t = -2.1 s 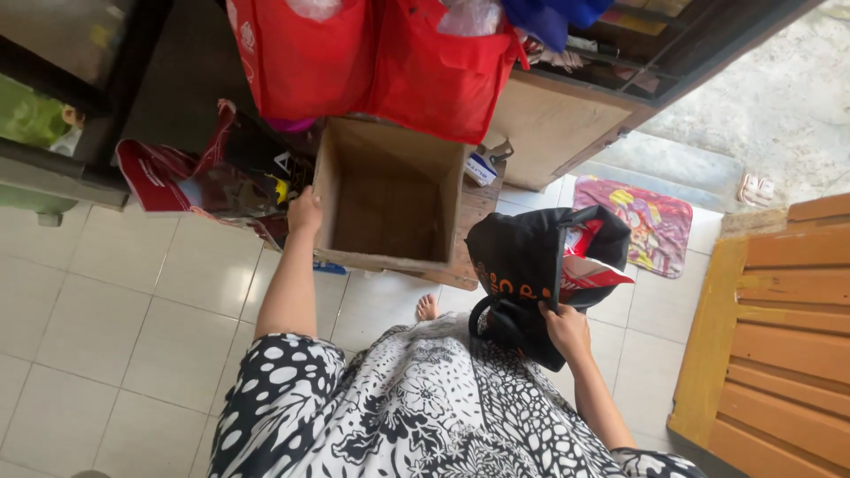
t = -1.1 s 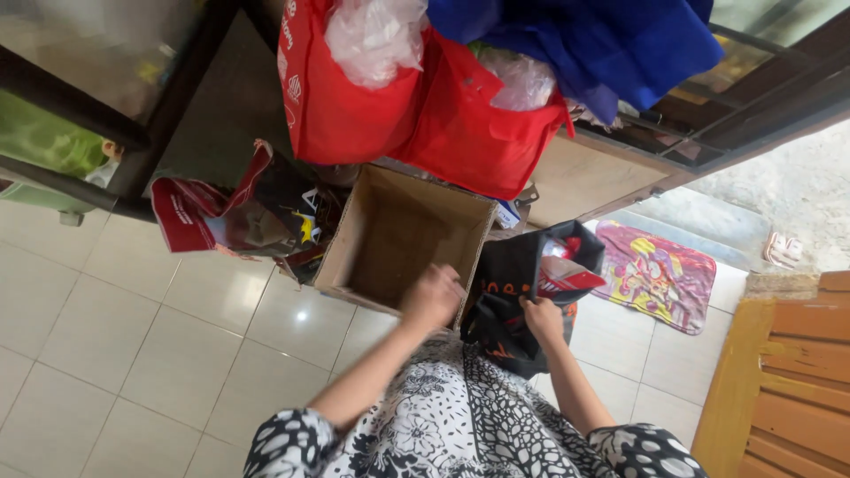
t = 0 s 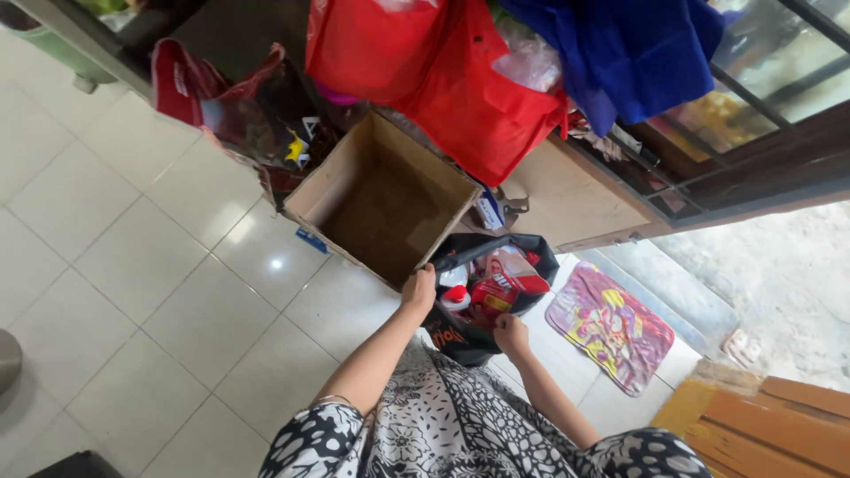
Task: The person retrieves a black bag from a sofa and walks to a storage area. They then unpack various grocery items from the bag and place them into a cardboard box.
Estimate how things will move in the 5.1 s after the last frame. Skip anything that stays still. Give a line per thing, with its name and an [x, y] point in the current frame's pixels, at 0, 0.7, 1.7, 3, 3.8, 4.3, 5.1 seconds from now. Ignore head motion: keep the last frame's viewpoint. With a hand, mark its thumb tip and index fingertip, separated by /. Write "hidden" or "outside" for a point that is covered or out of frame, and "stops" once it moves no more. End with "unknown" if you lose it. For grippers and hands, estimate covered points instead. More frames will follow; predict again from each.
black shopping bag: [489, 295] [478, 295] [459, 303] [464, 293] [461, 293] [454, 316] [454, 365]
white soap bottle with red pump: [456, 297] [456, 297] [456, 297] [456, 297] [449, 291] [445, 287] [382, 317]
red Nuvo refill pouch: [507, 283] [507, 283] [477, 295] [490, 312] stops
left hand: [426, 280]/[427, 267] [428, 267]/[427, 258] [410, 284]/[408, 277] [407, 283]/[410, 281] [406, 280]/[408, 276] [415, 303]/[426, 270] [408, 334]/[377, 291]
right hand: [499, 328]/[498, 326] [478, 343]/[481, 337] [452, 314]/[469, 288] [423, 283]/[445, 250] [416, 290]/[416, 277] [461, 262]/[481, 246] [382, 247]/[402, 212]

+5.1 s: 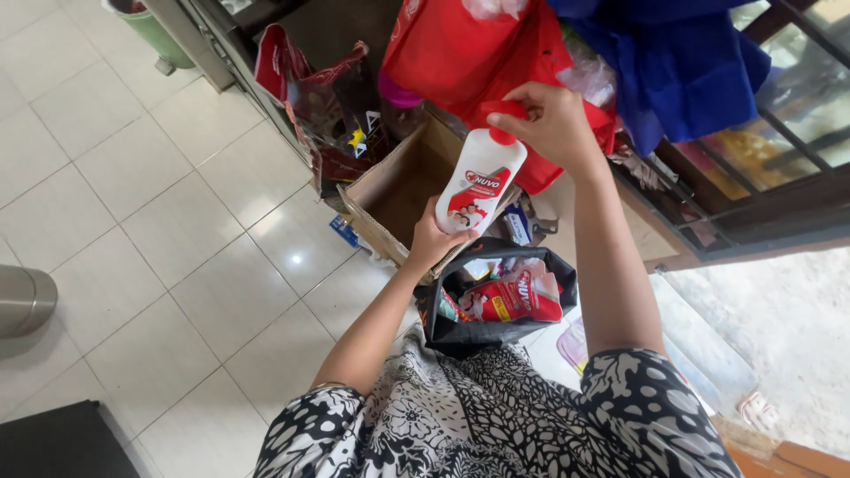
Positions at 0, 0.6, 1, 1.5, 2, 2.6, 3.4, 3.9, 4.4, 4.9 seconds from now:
black shopping bag: [497, 299] [497, 299] [497, 299] [497, 299] [497, 299] [512, 275] [512, 261] [486, 274] stops
white soap bottle with red pump: [479, 181] [415, 173] [403, 189] hidden hidden [394, 184] stops
red Nuvo refill pouch: [515, 296] [515, 296] [515, 296] [515, 296] [515, 296] [524, 296] [563, 244] [503, 154] [460, 183] [437, 186]
left hand: [477, 233]/[453, 198] [412, 212]/[392, 183] [396, 200]/[386, 183] [406, 206]/[408, 182] [409, 196]/[412, 178] [500, 280]/[499, 253] [518, 248]/[516, 192] [479, 189]/[464, 144] [448, 193]/[432, 169] [443, 195]/[435, 172]
right hand: [493, 120]/[510, 100] [420, 163]/[427, 142] [408, 196]/[415, 178] [411, 199]/[414, 193] [415, 197]/[413, 180] [542, 279]/[571, 266] [572, 217]/[577, 192] [516, 112]/[519, 89] [461, 155]/[454, 148] [449, 175]/[439, 168]

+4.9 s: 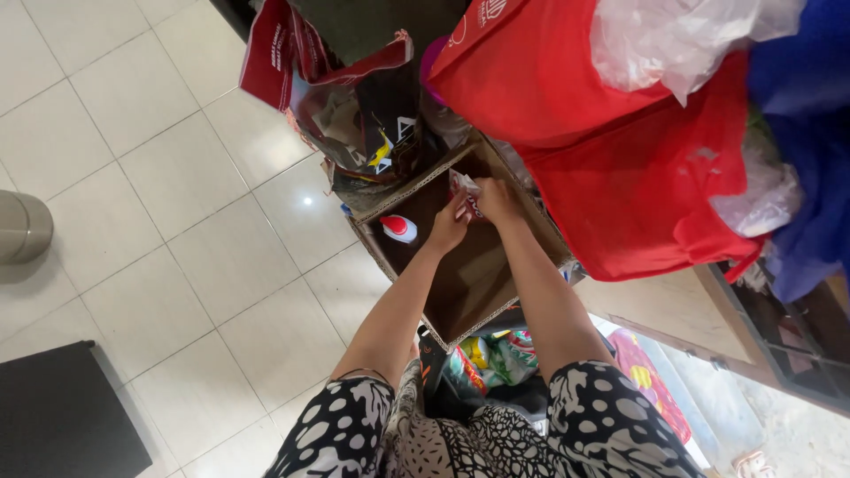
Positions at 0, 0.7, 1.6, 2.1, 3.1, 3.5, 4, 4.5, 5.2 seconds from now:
black shopping bag: [489, 365] [489, 365] [525, 325] [523, 324] [508, 345] stops
red Nuvo refill pouch: [465, 195] [466, 188] [480, 176] stops
red and white Attack detergent bag: [547, 329] [547, 329] [547, 329] [563, 319] [766, 462] [707, 436] [535, 443] [488, 452] [514, 313]
left hand: [469, 214]/[465, 185] [473, 218]/[460, 187] [503, 294]/[509, 259] [504, 306]/[502, 277] [576, 319]/[559, 234] [557, 205]/[552, 201] [542, 221]/[504, 215] [380, 184]/[371, 140] [446, 214]/[428, 159]
right hand: [480, 196]/[471, 185] [473, 202]/[478, 172] [547, 315]/[574, 286] [555, 305]/[563, 296] [690, 319]/[695, 302] [710, 270]/[725, 257] [571, 261]/[671, 214] [495, 228]/[503, 228] [633, 186]/[615, 189]

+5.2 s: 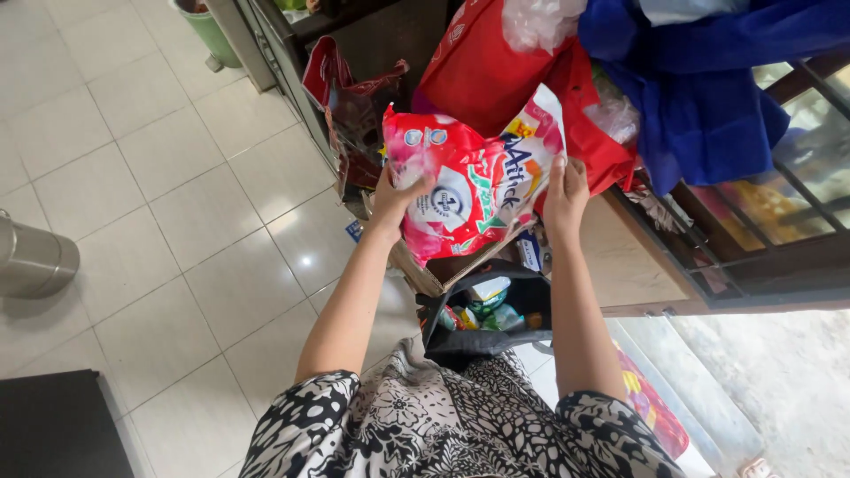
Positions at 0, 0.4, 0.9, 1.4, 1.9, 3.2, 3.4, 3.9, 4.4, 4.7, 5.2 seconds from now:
red and white Attack detergent bag: [471, 179] [474, 177] [464, 143] [496, 148] [478, 193] [453, 229] [444, 236] [431, 246] [440, 262] [436, 280] [440, 276]
left hand: [429, 180]/[414, 154] [446, 181]/[413, 139] [408, 180]/[399, 171] [431, 208]/[426, 168] [432, 163]/[431, 152] [431, 195]/[428, 201] [423, 207]/[424, 206] [411, 212]/[415, 212] [419, 240]/[422, 241] [411, 278]/[413, 278] [443, 294]/[436, 292]
right hand: [560, 157]/[551, 167] [575, 150]/[567, 150] [479, 198]/[489, 189] [523, 211]/[529, 179] [510, 242]/[520, 216] [502, 216]/[501, 209] [488, 227]/[488, 221] [459, 238]/[457, 236] [478, 254]/[468, 249] [470, 257]/[459, 255] [468, 273]/[457, 265]

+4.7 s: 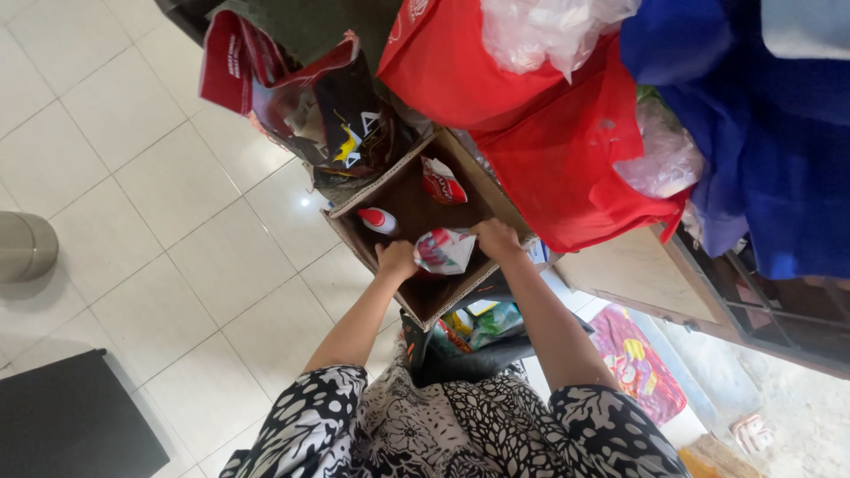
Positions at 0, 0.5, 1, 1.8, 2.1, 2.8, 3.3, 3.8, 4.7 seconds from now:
black shopping bag: [478, 332] [478, 332] [502, 292] [511, 287] [507, 292] [461, 368] stops
red and white Attack detergent bag: [444, 250] [448, 245] [444, 227] [444, 227] [444, 227] [444, 227] [444, 227] [423, 269] [410, 275]
yellow Montiss tissue pack: [502, 304] [502, 304] [502, 304] [498, 264] [496, 268] [484, 236] [442, 234] [446, 237] [452, 233]
left hand: [416, 259]/[418, 257] [451, 280]/[444, 275] [498, 297]/[489, 289] [514, 263]/[524, 248] [504, 271]/[522, 258] [426, 245]/[408, 157] [429, 250]/[380, 184] [470, 273]/[458, 268] [443, 272]/[437, 264]
right hand: [481, 236]/[468, 232] [479, 253]/[467, 243] [543, 246]/[537, 241] [526, 288]/[528, 272] [528, 286]/[531, 271] [537, 214]/[564, 159] [497, 213]/[520, 148] [454, 242]/[451, 193] [456, 247]/[450, 213]

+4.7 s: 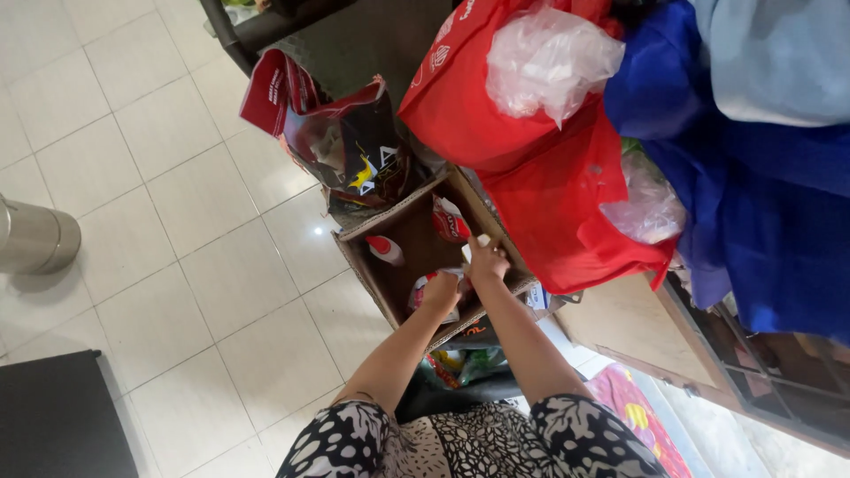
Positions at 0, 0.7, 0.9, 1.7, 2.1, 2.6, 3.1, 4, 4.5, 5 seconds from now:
black shopping bag: [465, 369] [465, 369] [465, 369] [546, 332] [548, 341] [548, 351] [540, 363] [573, 403] stops
red and white Attack detergent bag: [428, 292] [436, 268] [480, 268] [480, 268] [480, 268] [480, 268] [480, 268] hidden hidden hidden
yellow Montiss tissue pack: [475, 251] [488, 249] [534, 245] [534, 245] [534, 245] [534, 245] [534, 245] hidden hidden hidden
green So Klin cleaner pouch: [483, 360] [483, 360] [483, 360] [483, 360] [483, 360] [533, 341] [589, 316] [507, 198] [555, 231] [549, 206]
left hand: [460, 291]/[455, 284] [474, 269]/[472, 250] [500, 298]/[501, 285] [511, 295]/[507, 285] [523, 309]/[520, 285] [506, 346]/[513, 299] [491, 331]/[510, 300] [526, 159]/[572, 162] [490, 169]/[530, 162] [451, 191]/[490, 207]
right hand: [476, 268]/[473, 235] [482, 245]/[489, 221] [526, 261]/[526, 253] [531, 321]/[534, 301] [523, 350]/[555, 323] [531, 352]/[538, 343] [599, 313]/[614, 310] [618, 229]/[669, 175] [620, 148]/[653, 156] [643, 142]/[674, 145]

